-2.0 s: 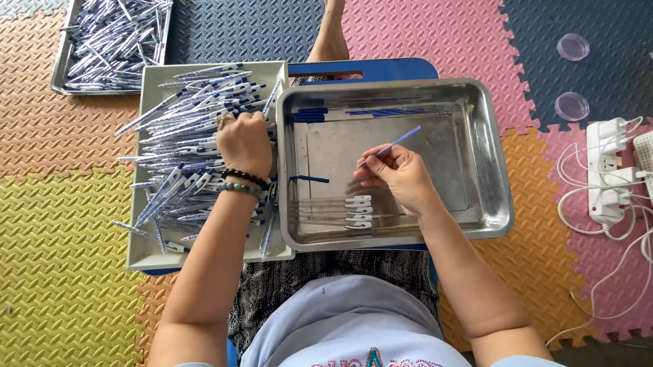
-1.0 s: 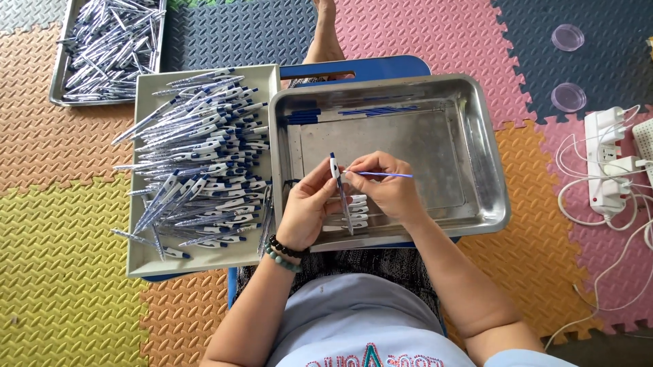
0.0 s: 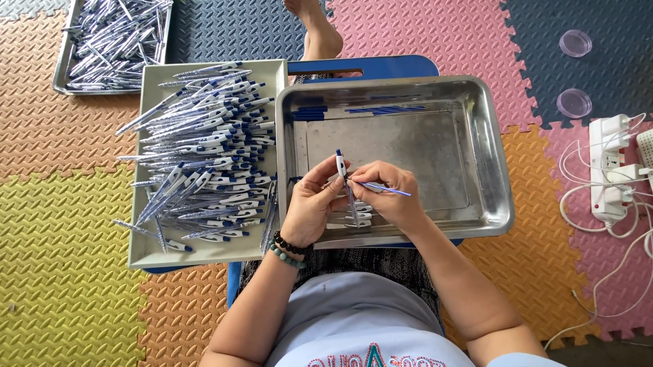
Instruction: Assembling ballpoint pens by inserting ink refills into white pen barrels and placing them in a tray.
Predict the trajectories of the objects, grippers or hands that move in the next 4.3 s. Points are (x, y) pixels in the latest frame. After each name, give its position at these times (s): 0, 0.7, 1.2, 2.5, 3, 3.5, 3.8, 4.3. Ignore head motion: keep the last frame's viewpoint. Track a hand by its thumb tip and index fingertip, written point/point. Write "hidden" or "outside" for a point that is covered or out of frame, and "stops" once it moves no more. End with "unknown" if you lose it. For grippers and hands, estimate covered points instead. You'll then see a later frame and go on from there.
blue ink refill: (381, 188) (392, 173) (394, 144) (391, 138) (389, 121) (358, 97) (365, 108) (394, 114)
white and clear pen barrel: (347, 189) (347, 189) (355, 203) (355, 203) (354, 203) (350, 202) (349, 198) (354, 208)
dark blue pen plunger: (339, 153) (338, 152) hidden hidden (358, 154) (315, 115) (362, 167) (362, 167)
left hand: (341, 178)/(339, 156) (344, 178)/(343, 157) (355, 187)/(358, 169) (355, 187)/(357, 169) (353, 185)/(357, 168) (347, 180)/(346, 162) (343, 178)/(343, 159) (354, 187)/(356, 168)
right hand: (348, 186)/(354, 181) (360, 173)/(367, 170) (354, 154)/(362, 163) (354, 151)/(361, 159) (363, 138)/(357, 142) (327, 102)/(327, 105) (343, 121)/(342, 133) (366, 130)/(367, 133)

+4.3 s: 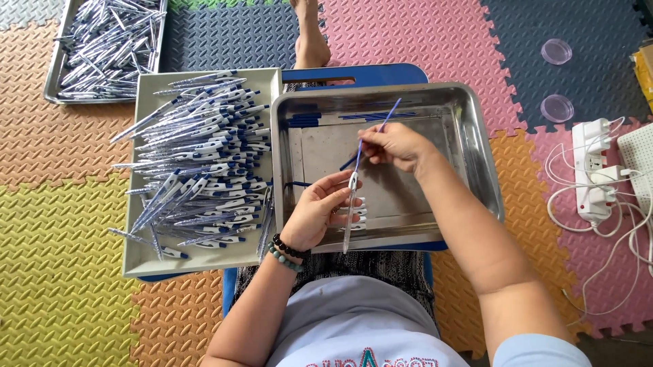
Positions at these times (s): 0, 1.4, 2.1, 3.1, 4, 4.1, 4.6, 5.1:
blue ink refill: (387, 119) (409, 112) (392, 138) (319, 171) (334, 137) (337, 136) (344, 149) (407, 159)
white and clear pen barrel: (350, 211) (348, 209) (342, 210) (333, 202) stops
dark blue pen plunger: (302, 185) (302, 185) (302, 185) (307, 184) (311, 135) stops
blue ink refill: (358, 158) (378, 125) stops
white and clear pen barrel: hidden hidden hidden hidden hidden hidden (244, 171) (299, 152)
left hand: (349, 190)/(351, 171) (343, 187)/(347, 166) (348, 194)/(348, 174) (236, 185)/(233, 179) (272, 210)/(272, 191) (272, 204)/(271, 192) (223, 194)/(229, 185) (292, 187)/(296, 161)
right hand: (360, 134)/(360, 138) (402, 111)/(394, 111) (377, 144)/(373, 142) (310, 189)/(315, 178) (321, 151)/(321, 142) (325, 152)/(324, 142) (340, 159)/(336, 171) (400, 177)/(406, 172)

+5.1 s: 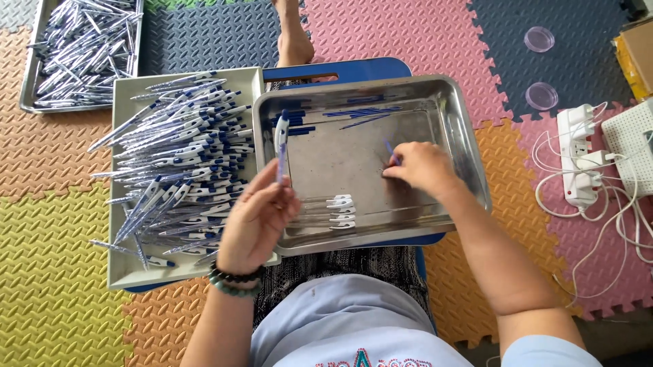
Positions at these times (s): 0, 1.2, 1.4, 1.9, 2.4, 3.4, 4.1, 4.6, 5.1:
blue ink refill: (393, 154) (367, 141) (366, 144) (363, 164) (361, 167) (373, 135) (367, 178) (364, 187) (364, 188)
white and clear pen barrel: (281, 153) (335, 192) (335, 191) (335, 191) (334, 192) (340, 200) stops
dark blue pen plunger: (285, 114) (331, 151) (329, 149) (327, 149) (326, 150) (343, 156) (351, 157) (345, 161) (344, 155)
left hand: (275, 189)/(279, 162) (337, 184)/(335, 163) (334, 182)/(335, 161) (334, 183)/(335, 160) (334, 183)/(334, 160) (342, 191)/(346, 169) (345, 196)/(351, 178) (341, 191)/(347, 172) (341, 190)/(347, 172)
right hand: (386, 173)/(392, 167) (349, 156)/(346, 137) (347, 153)/(351, 148) (337, 171)/(346, 167) (335, 174)/(344, 171) (356, 148)/(350, 143) (352, 145)/(345, 147) (339, 146)/(345, 157) (339, 151)/(341, 157)

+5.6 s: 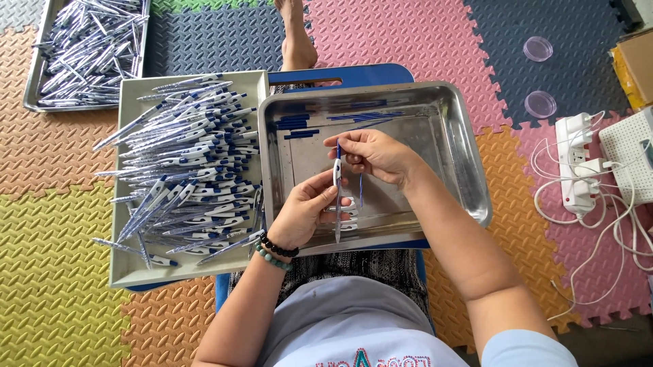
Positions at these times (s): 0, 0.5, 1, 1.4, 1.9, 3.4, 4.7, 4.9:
dark blue pen plunger: (339, 151) (336, 150) (334, 150) (333, 150) (332, 152) hidden (298, 139) (298, 139)
left hand: (337, 186)/(342, 169) (335, 186)/(339, 168) (333, 185)/(338, 168) (333, 185)/(337, 169) (332, 184)/(337, 168) (330, 183)/(332, 165) (323, 180)/(322, 163) (327, 182)/(324, 164)
right hand: (337, 139)/(328, 144) (326, 146)/(327, 146) (331, 146)/(321, 133) (323, 146)/(326, 147) (327, 147)/(319, 137) (320, 148)/(324, 151) (321, 141)/(324, 164) (324, 156)/(327, 163)

